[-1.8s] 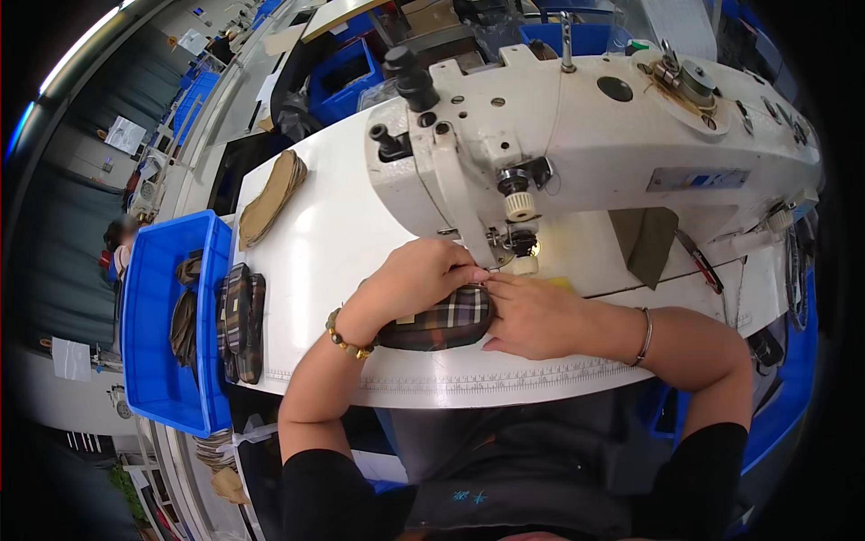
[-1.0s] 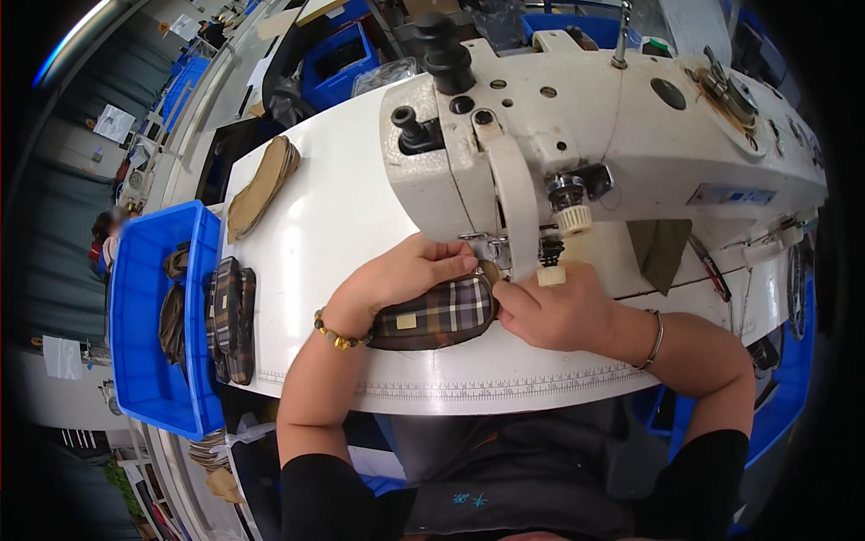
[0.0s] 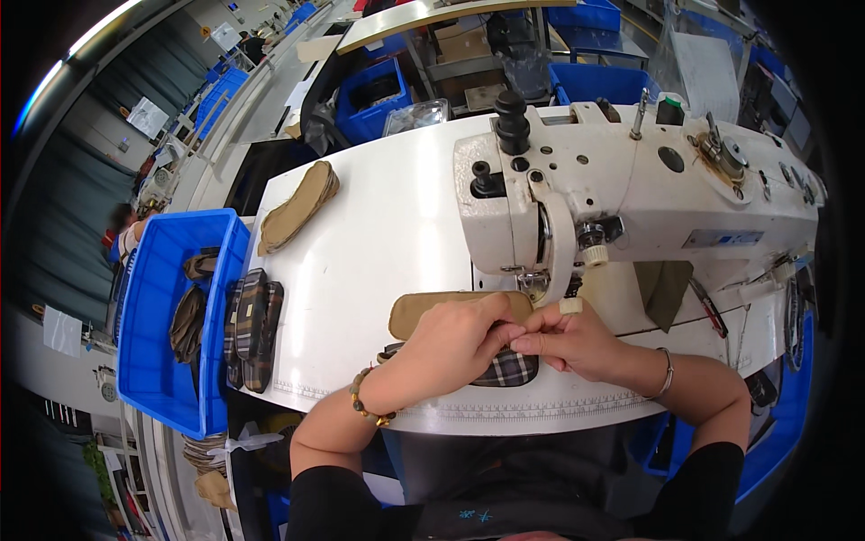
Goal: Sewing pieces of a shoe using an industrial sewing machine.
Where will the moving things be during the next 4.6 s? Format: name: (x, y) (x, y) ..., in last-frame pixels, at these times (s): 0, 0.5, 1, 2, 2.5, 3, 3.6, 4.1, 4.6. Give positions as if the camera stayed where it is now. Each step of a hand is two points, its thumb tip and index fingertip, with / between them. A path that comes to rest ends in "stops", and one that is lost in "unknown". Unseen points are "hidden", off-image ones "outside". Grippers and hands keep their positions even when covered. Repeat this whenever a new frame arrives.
plaid fabric piece: (478, 365) (479, 362) (462, 385) (454, 341) (452, 342) (453, 340) (454, 345) (455, 344) (461, 349)
left hand: (504, 333)/(497, 325) (514, 362)/(492, 346) (515, 348)/(485, 355) (507, 311)/(503, 305) (502, 308)/(496, 297) (504, 305)/(499, 296) (508, 312)/(502, 301) (501, 306)/(497, 304) (500, 302)/(489, 301)
right hand: (513, 343)/(516, 350) (512, 362)/(520, 371) (512, 363)/(510, 364) (513, 390)/(510, 370) (516, 371)/(512, 350) (536, 345)/(538, 337) (531, 356)/(526, 343) (535, 355)/(527, 342) (540, 347)/(531, 333)

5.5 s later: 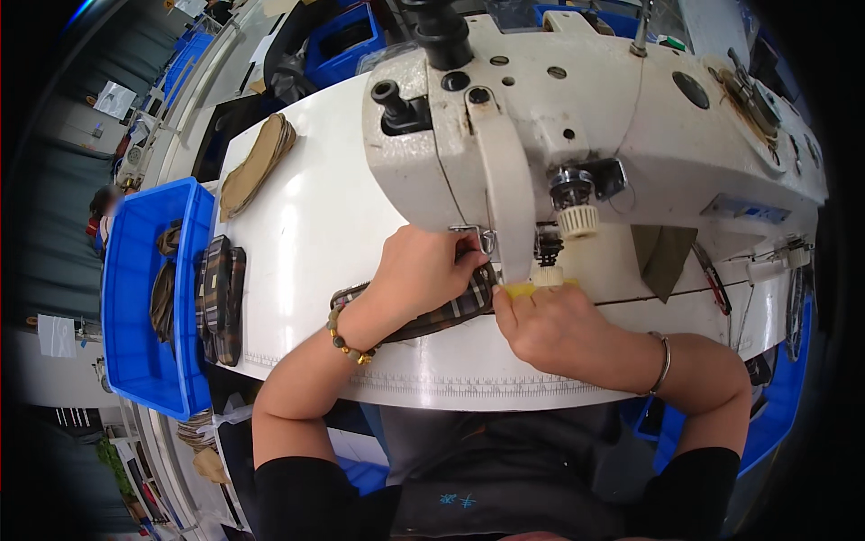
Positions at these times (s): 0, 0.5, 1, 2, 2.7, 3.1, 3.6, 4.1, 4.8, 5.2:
plaid fabric piece: (426, 311) (424, 270) (425, 268) (373, 261) (373, 261) (369, 261) (367, 261) (425, 316) (447, 327) (455, 332)
left hand: (479, 256)/(466, 249) (465, 214)/(479, 197) (465, 205)/(475, 184) (472, 258)/(489, 238) (483, 253)/(485, 238) (483, 244)/(489, 227) (478, 235)/(480, 223) (480, 240)/(480, 222) (467, 253)/(457, 221) (456, 247)/(448, 224)
right hand: (522, 322)/(520, 307) (522, 292)/(526, 294) (522, 289)/(514, 278) (515, 257)/(511, 257) (531, 284)/(504, 267) (522, 274)/(503, 256) (518, 265)/(503, 251) (517, 269)/(503, 254) (514, 288)/(515, 278) (522, 299)/(525, 287)

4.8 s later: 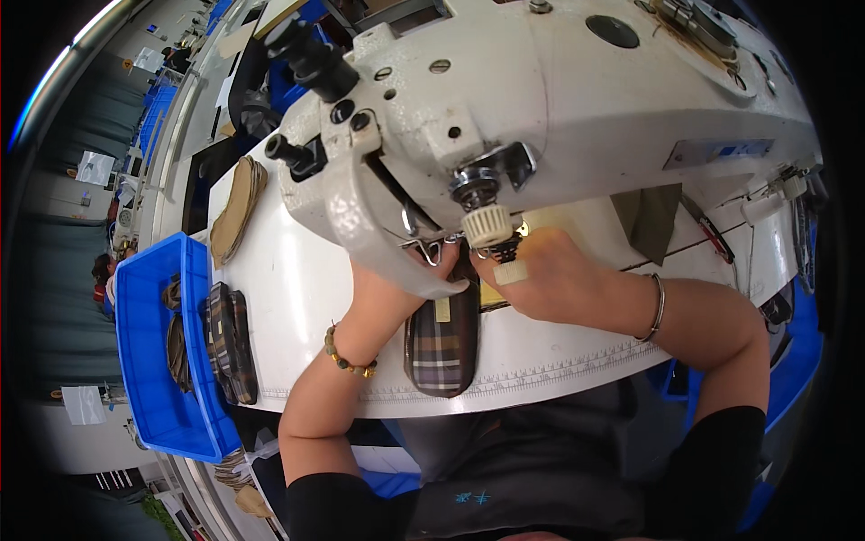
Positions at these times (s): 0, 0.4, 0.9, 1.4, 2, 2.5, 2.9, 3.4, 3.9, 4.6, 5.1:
plaid fabric piece: (442, 331) (451, 335) (451, 336) (465, 343) (470, 326) (459, 313) (460, 296) (454, 272) (467, 272) stops
left hand: (449, 255)/(433, 225) (437, 251)/(425, 230) (424, 269)/(427, 251) (448, 303)/(475, 273) (458, 328)/(474, 294) (438, 325)/(464, 280) (451, 325)/(479, 283) (453, 308)/(476, 273) (443, 285)/(463, 254) (439, 261)/(445, 250) (455, 263)/(459, 249)
right hand: (501, 280)/(500, 270) (511, 290)/(511, 278) (506, 342)/(501, 318) (509, 343)/(502, 312) (510, 354)/(503, 325) (506, 328)/(507, 309) (507, 341)/(512, 326) (506, 326)/(512, 315) (504, 294)/(502, 285) (500, 264)/(500, 262) (501, 254)/(500, 256)

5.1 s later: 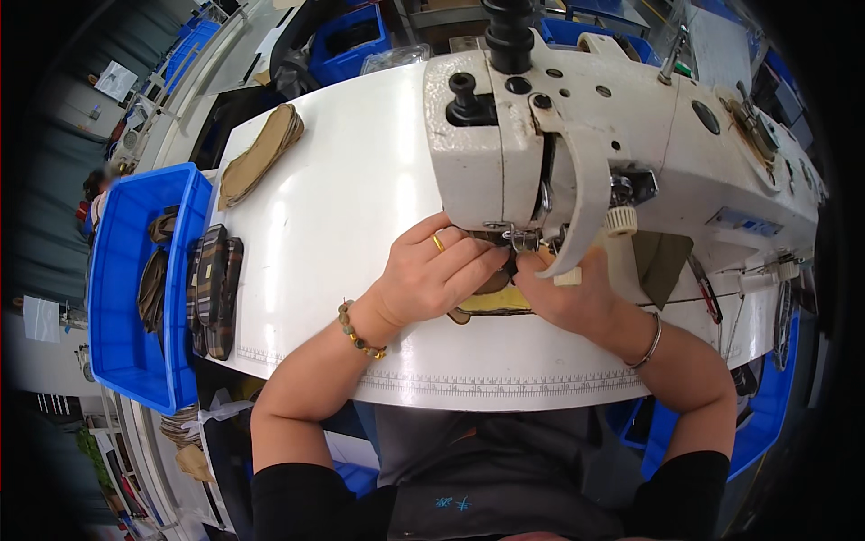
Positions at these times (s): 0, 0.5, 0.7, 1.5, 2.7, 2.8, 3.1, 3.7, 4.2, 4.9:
plaid fabric piece: (493, 268) (451, 220) (447, 218) (481, 252) (478, 250) (479, 250) (479, 253) (461, 227) (448, 187) (442, 178)
tan fabric panel: hidden hidden hidden (537, 271) (539, 266) (540, 266) (543, 267) (549, 256) stops
left hand: (486, 262)/(496, 250) (485, 263)/(493, 246) (485, 268)/(492, 247) (485, 287)/(493, 267) (488, 250)/(489, 233) (490, 249)/(491, 230) (489, 249)/(491, 217) (449, 250)/(414, 221) (486, 251)/(457, 238) (472, 259)/(461, 257)
right hand: (524, 266)/(524, 267) (521, 262)/(532, 269) (523, 270)/(532, 278) (527, 297)/(519, 282) (526, 287)/(508, 266) (527, 286)/(510, 264) (523, 281)/(513, 266) (517, 259)/(509, 257) (526, 262)/(502, 247) (511, 264)/(512, 259)

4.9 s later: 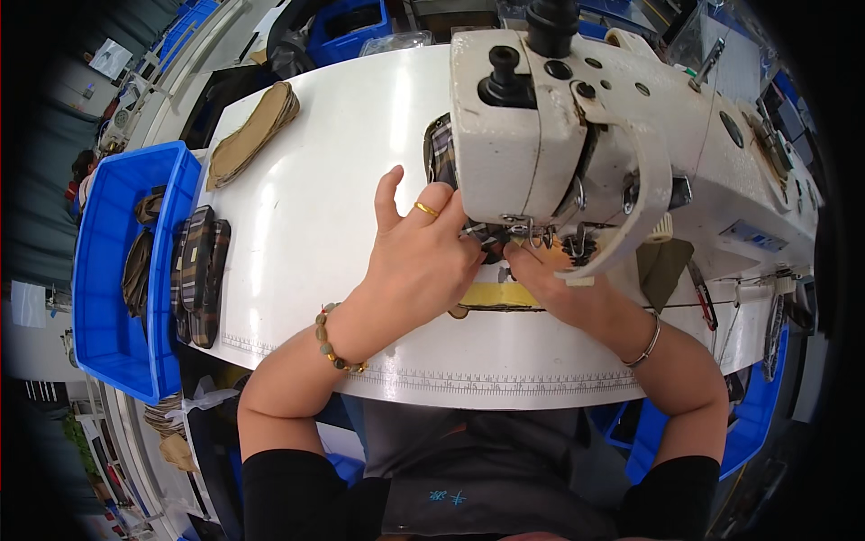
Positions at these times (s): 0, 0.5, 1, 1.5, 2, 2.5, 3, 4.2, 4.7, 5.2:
plaid fabric piece: (443, 165) (474, 243) (475, 248) (484, 250) (485, 249) (470, 242) (467, 240) (365, 231) (361, 236) (357, 243)
left hand: (471, 250)/(460, 249) (481, 254)/(487, 241) (478, 256)/(487, 239) (478, 259)/(486, 242) (480, 255)/(490, 236) (478, 242)/(487, 216) (480, 240)/(487, 215) (471, 233)/(466, 211) (466, 229)/(464, 208) (462, 234)/(459, 207)
right hand: (510, 258)/(511, 253) (517, 265)/(510, 252) (522, 293)/(499, 264) (523, 280)/(510, 255) (521, 277)/(509, 258) (519, 290)/(524, 287) (518, 293)/(527, 292) (507, 295)/(508, 291) (515, 297)/(515, 293) (510, 297)/(515, 293)

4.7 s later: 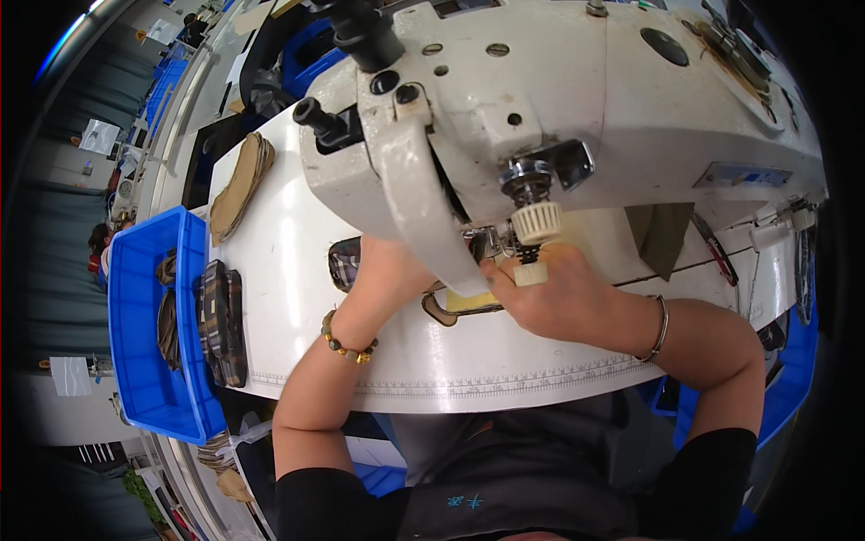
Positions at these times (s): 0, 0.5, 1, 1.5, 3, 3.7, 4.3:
plaid fabric piece: (351, 262) (349, 269) (445, 268) (428, 307) (360, 290) (470, 253) (429, 321)
tan fabric panel: hidden hidden hidden (416, 321) hidden (403, 343) (420, 345)
left hand: (453, 233)/(447, 213) (450, 239)/(441, 213) (433, 261)/(438, 244) (434, 258)/(439, 241) (457, 268)/(470, 254) stops
right hand: (511, 292)/(510, 288) (506, 292)/(511, 287) (493, 284)/(507, 280) (496, 304)/(487, 293) (508, 295)/(491, 278) (506, 291)/(508, 287) (504, 298)/(498, 291)

